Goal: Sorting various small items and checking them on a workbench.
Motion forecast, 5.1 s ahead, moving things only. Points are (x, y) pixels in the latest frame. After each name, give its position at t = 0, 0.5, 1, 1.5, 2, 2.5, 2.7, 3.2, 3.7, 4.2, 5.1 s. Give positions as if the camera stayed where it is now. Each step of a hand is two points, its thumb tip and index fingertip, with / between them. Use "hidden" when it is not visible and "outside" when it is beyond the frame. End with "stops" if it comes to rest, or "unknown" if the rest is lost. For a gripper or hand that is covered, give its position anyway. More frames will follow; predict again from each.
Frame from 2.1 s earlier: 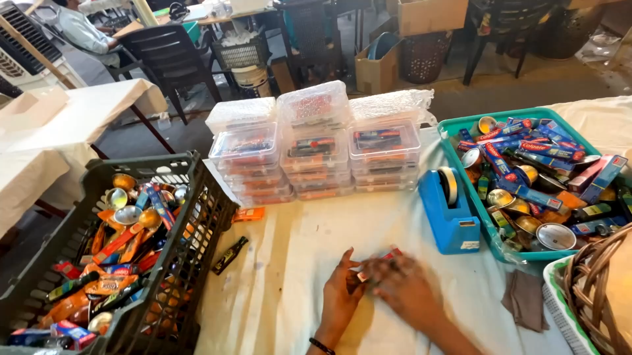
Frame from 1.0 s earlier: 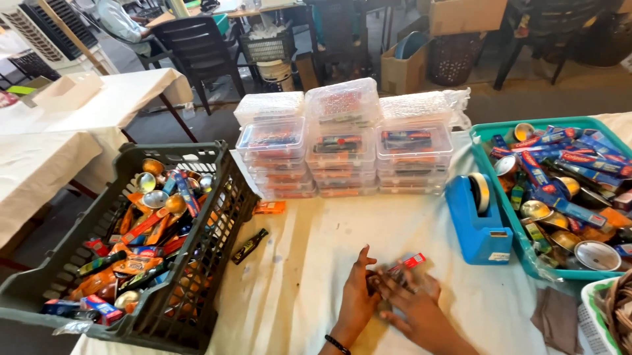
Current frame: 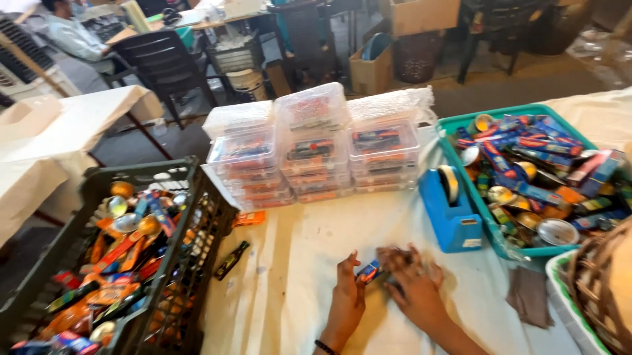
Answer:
miniature Colgate toothpaste box: (373, 268) (369, 265) (381, 265) (381, 266) (383, 263) (385, 263) (385, 265) (385, 261) (383, 257) stops
stained brown wiping cloth: (407, 266) (412, 263) (399, 275) (401, 270) (394, 271) (379, 280) (378, 282) (375, 280) (364, 276) (361, 267) (361, 267)
tape roll with black core: (447, 185) (447, 185) (447, 185) (447, 185) (447, 185) (447, 185) (448, 182) (453, 179) (403, 240) (376, 292) (389, 299)
left hand: (361, 280)/(352, 251) (361, 280)/(348, 254) (370, 286)/(355, 254) (371, 288)/(355, 253) (371, 289)/(356, 250) (367, 290)/(353, 249) (369, 291)/(354, 250) (369, 291)/(354, 249) (372, 285)/(350, 249) (394, 311)/(364, 261) (396, 318)/(389, 277)
right hand: (388, 286)/(386, 257) (392, 279)/(401, 248) (384, 294)/(377, 260) (382, 289)/(378, 266) (379, 292)/(374, 265) (438, 210)/(447, 200) (441, 186)/(461, 177) (448, 178)/(464, 176) (410, 253)/(416, 243) (393, 300)/(386, 291) (407, 302)/(388, 278)

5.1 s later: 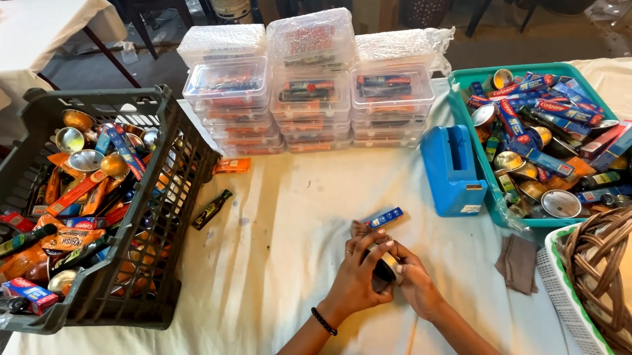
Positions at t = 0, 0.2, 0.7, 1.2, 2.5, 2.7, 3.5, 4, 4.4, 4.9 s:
miniature Colgate toothpaste box: (381, 220) (381, 220) (381, 220) (381, 220) (387, 228) (387, 227) (387, 230) (389, 229) (387, 224) (375, 238)
stained brown wiping cloth: (361, 232) (361, 232) (361, 232) (375, 251) (376, 253) (375, 254) (380, 257) (381, 256) (366, 244) (404, 221)
tape roll with black core: (384, 265) (383, 263) (383, 255) (432, 212) (441, 146) (404, 180) (405, 174) (458, 145) stops
left hand: (389, 283)/(390, 244) (393, 282)/(373, 234) (388, 270)/(357, 235) (376, 262)/(371, 232) (374, 267)/(377, 235) (376, 265)/(376, 236) (366, 260)/(373, 238) (369, 259)/(376, 238) (366, 252)/(353, 225) (364, 256)/(359, 223)
right hand: (401, 268)/(382, 242) (406, 260)/(387, 252) (417, 266)/(405, 254) (461, 219)/(444, 208) (450, 160)/(453, 157) (403, 195)/(411, 186) (399, 188)/(406, 182) (456, 147)/(467, 151) (378, 242)/(371, 223) (403, 220)/(398, 201)

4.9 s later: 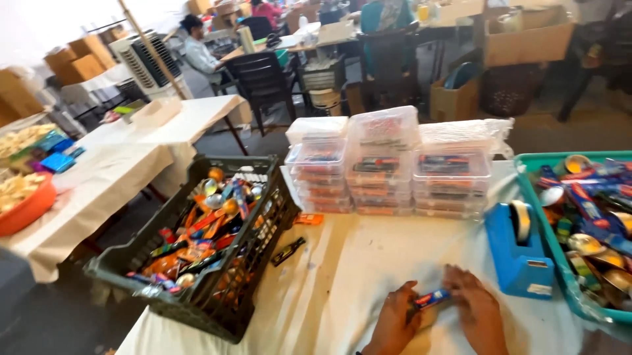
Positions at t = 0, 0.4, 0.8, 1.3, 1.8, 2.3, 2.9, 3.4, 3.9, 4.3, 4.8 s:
miniature Colgate toothpaste box: (429, 300) (442, 294) (427, 288) (436, 287) (423, 300) (452, 292) (444, 292) (430, 302) (432, 301) (434, 301) (419, 306)
stained brown wiping cloth: (457, 285) (450, 309) (452, 294) (436, 301) (456, 303) (438, 295) (427, 297) (464, 287) (438, 296) (467, 290) (441, 295)
left hand: (417, 317)/(413, 281) (409, 317)/(397, 270) (410, 310)/(394, 272) (414, 306)/(405, 271) (425, 308)/(410, 277) (427, 321)/(411, 280) (414, 314)/(401, 281) (418, 315)/(409, 279) (415, 314)/(413, 281) (416, 316)/(410, 284) (417, 317)/(407, 278)
right hand: (461, 289)/(457, 269) (429, 325)/(415, 298) (438, 307)/(425, 283) (435, 320)/(423, 302) (483, 300)/(475, 294) (425, 328)/(421, 317) (437, 314)/(421, 307) (480, 306)/(468, 292) (444, 319)/(431, 304) (485, 308)/(469, 292) (455, 321)/(437, 306)

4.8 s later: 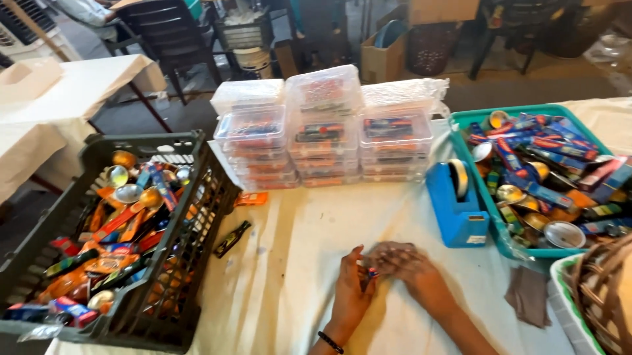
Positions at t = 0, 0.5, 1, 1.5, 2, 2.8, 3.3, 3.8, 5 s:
miniature Colgate toothpaste box: (373, 271) (372, 267) (379, 266) (387, 264) (383, 273) (388, 268) (385, 263) (388, 267) (395, 269)
stained brown wiping cloth: (391, 255) (392, 254) (398, 259) (416, 255) (401, 262) (409, 253) (412, 253) (401, 249) (399, 254)
left hand: (372, 281)/(359, 246) (373, 275)/(362, 249) (376, 282)/(367, 252) (380, 280)/(369, 252) (378, 282)/(369, 254) (382, 283)/(369, 271) (375, 277)/(370, 259) (389, 284)/(385, 263) (397, 303)/(390, 267)
right hand: (405, 276)/(388, 266) (391, 282)/(382, 261) (396, 276)/(380, 258) (421, 264)/(410, 253) (409, 269)/(395, 253) (421, 263)/(403, 244) (420, 260)/(415, 240) (407, 257)/(405, 239) (403, 259)/(397, 245)

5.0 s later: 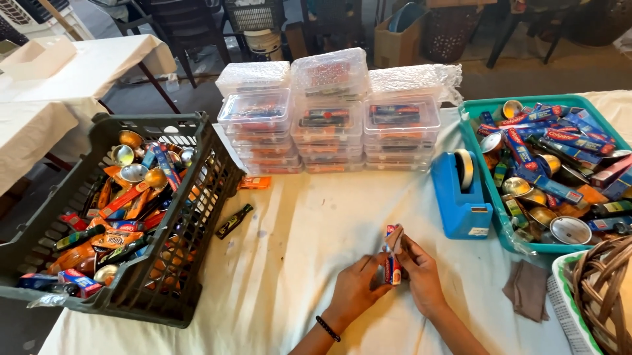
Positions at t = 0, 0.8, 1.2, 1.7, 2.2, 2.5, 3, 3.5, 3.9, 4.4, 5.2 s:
miniature Colgate toothpaste box: (392, 256) (370, 252) (411, 296) (369, 250) (380, 255) (408, 280) (369, 250) (364, 245) (370, 242) (402, 226) (402, 226)
stained brown wiping cloth: (397, 242) (388, 268) (404, 248) (384, 262) (396, 269) (405, 258) (386, 263) (385, 260) (399, 263) (449, 252) (447, 283)
left hand: (393, 289)/(386, 253) (394, 288)/(367, 239) (413, 326)/(402, 272) (393, 286)/(359, 242) (386, 282)/(387, 260) (409, 303)/(407, 274) (395, 282)/(367, 248) (385, 275)/(356, 240) (389, 271)/(364, 232) (421, 208)/(450, 186) (466, 173)/(461, 147)
right hand: (400, 247)/(396, 232) (384, 270)/(382, 255) (405, 247)/(398, 245) (382, 271)/(378, 264) (384, 271)/(385, 264) (400, 260)/(401, 251) (382, 271)/(385, 255) (383, 267)/(381, 260) (397, 260)/(392, 256) (457, 243)/(459, 245) (452, 250)/(455, 257)

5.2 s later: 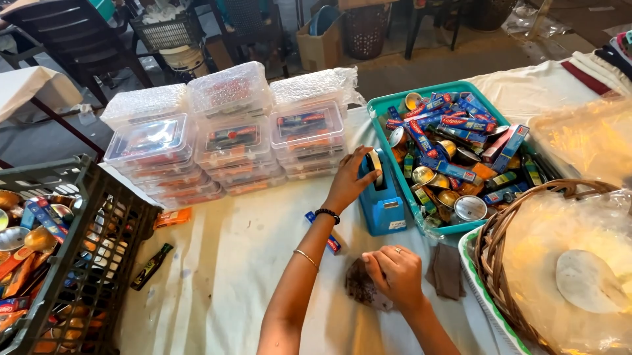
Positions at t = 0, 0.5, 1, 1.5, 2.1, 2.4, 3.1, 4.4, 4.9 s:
tape roll with black core: (374, 168) (373, 167) (368, 164) (369, 166) (371, 163) (384, 187) (316, 335) (310, 347) (314, 346)
left hand: (378, 172)/(371, 147) (385, 180)/(368, 145) (378, 185)/(365, 144) (380, 181)/(365, 147) (384, 172)/(367, 140) (405, 214)/(377, 159) outside/(297, 302) outside/(293, 314) (309, 352)/(294, 322)
right hand: (365, 252)/(370, 258) (368, 251)/(373, 255) (382, 243)/(382, 246) (391, 235)/(391, 228) (393, 242)/(396, 231) (401, 239)/(406, 221) (339, 347)/(314, 293) outside/(328, 315) (338, 351)/(332, 318)

